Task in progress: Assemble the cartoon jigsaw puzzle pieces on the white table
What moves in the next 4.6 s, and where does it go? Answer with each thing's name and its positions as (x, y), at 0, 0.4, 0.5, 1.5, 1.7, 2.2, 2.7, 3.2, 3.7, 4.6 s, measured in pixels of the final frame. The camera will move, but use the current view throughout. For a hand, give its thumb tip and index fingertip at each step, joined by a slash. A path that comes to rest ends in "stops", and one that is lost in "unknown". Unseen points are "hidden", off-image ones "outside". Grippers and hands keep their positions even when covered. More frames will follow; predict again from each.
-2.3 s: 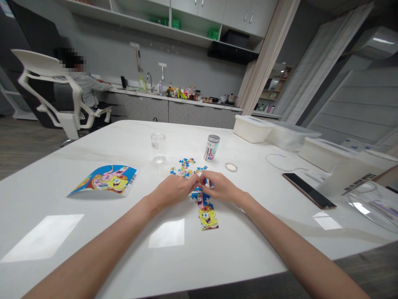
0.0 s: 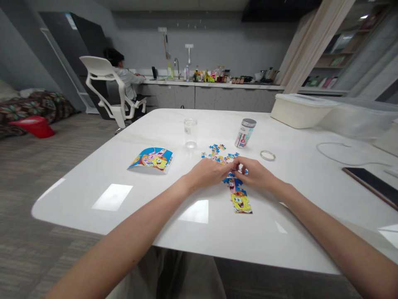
left hand: (226, 170)/(231, 165) (226, 169)/(226, 165) (226, 170)/(224, 167) (213, 167)/(210, 168) (218, 168)/(214, 165) (213, 166)/(212, 165) (211, 165)/(212, 164) (211, 162)/(210, 162) (211, 163)/(211, 161) (201, 162)/(203, 160)
right hand: (232, 171)/(233, 171) (232, 169)/(230, 170) (232, 168)/(231, 168) (240, 165)/(239, 165) (241, 165)/(239, 165) (243, 160)/(239, 161) (241, 163)/(237, 164) (245, 163)/(241, 161) (247, 159)/(241, 161) (242, 167)/(239, 167)

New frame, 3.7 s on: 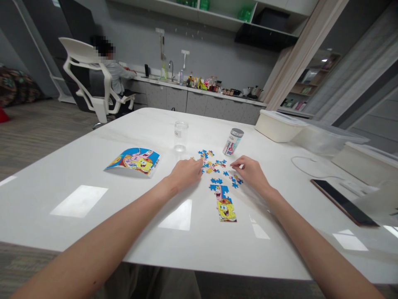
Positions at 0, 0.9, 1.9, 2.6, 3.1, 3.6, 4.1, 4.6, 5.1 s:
blue jigsaw piece: (226, 174) hidden hidden hidden hidden hidden hidden (226, 174) (226, 184)
left hand: (200, 169)/(199, 167) (189, 168)/(192, 165) (186, 167)/(189, 168) (190, 166)/(188, 166) stops
right hand: (234, 167)/(229, 169) (230, 174)/(226, 175) (231, 169)/(227, 168) (227, 173)/(224, 168) (229, 172)/(225, 169) (231, 172)/(227, 170) (230, 171)/(227, 171) (228, 171)/(222, 171) (226, 183)/(227, 183)

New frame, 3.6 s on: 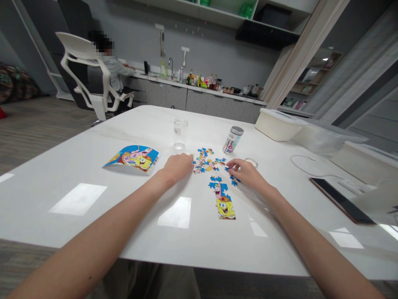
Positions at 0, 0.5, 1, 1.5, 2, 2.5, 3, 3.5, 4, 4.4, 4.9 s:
blue jigsaw piece: hidden hidden (226, 172) (225, 181) (226, 187) stops
left hand: (190, 164)/(188, 165) (191, 164)/(189, 164) (191, 163)/(189, 163) (191, 164)/(189, 162) (191, 164)/(189, 162) (190, 164)/(189, 163) (216, 203)/(221, 196) (216, 202)/(222, 200) stops
right hand: (231, 170)/(227, 168) (230, 169)/(226, 169) (227, 169)/(221, 169) (226, 181)/(227, 181) (227, 186)/(225, 186) (227, 187)/(225, 184) (228, 189)/(225, 187) (228, 189)/(228, 189) (230, 191)/(229, 191) stops

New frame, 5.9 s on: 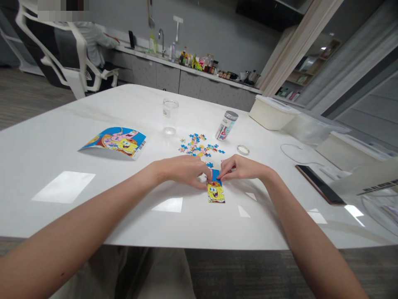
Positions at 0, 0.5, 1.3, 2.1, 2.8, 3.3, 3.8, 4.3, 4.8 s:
left hand: (205, 188)/(210, 185) (203, 182)/(208, 175) (200, 173)/(202, 166) (191, 162)/(190, 158) (189, 158)/(184, 155) (191, 160)/(193, 153) (185, 155)/(181, 153) (185, 155)/(184, 153) (186, 155)/(186, 154)
right hand: (221, 182)/(217, 182) (221, 162)/(216, 165) (213, 166)/(208, 165) (215, 165)/(213, 165) (215, 165)/(213, 165) (216, 166)/(212, 166) (216, 166)/(217, 164) stops

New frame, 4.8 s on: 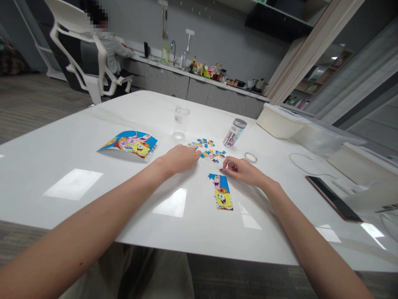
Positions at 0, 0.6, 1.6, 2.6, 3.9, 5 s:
left hand: (195, 160)/(194, 158) (199, 161)/(198, 159) (200, 164)/(200, 157) (202, 164)/(201, 159) (205, 164)/(207, 161) (207, 162)/(203, 161)
right hand: (223, 170)/(224, 170) (223, 169)/(223, 169) (224, 167)/(220, 165) (218, 168)/(211, 163) stops

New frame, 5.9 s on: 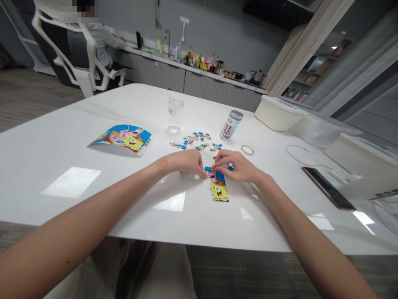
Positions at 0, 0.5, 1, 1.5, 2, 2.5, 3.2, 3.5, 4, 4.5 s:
left hand: (206, 178)/(199, 176) (208, 177)/(209, 177) (208, 177)/(208, 174) (208, 177)/(208, 176) (209, 179)/(209, 176) (207, 177)/(207, 175) (208, 178)/(209, 179) (208, 178)/(209, 179) (207, 180)/(208, 180) (206, 181)/(205, 180)
right hand: (216, 168)/(212, 172) (215, 176)/(215, 181) (216, 173)/(215, 179) (216, 169)/(212, 173) (217, 170)/(211, 170) stops

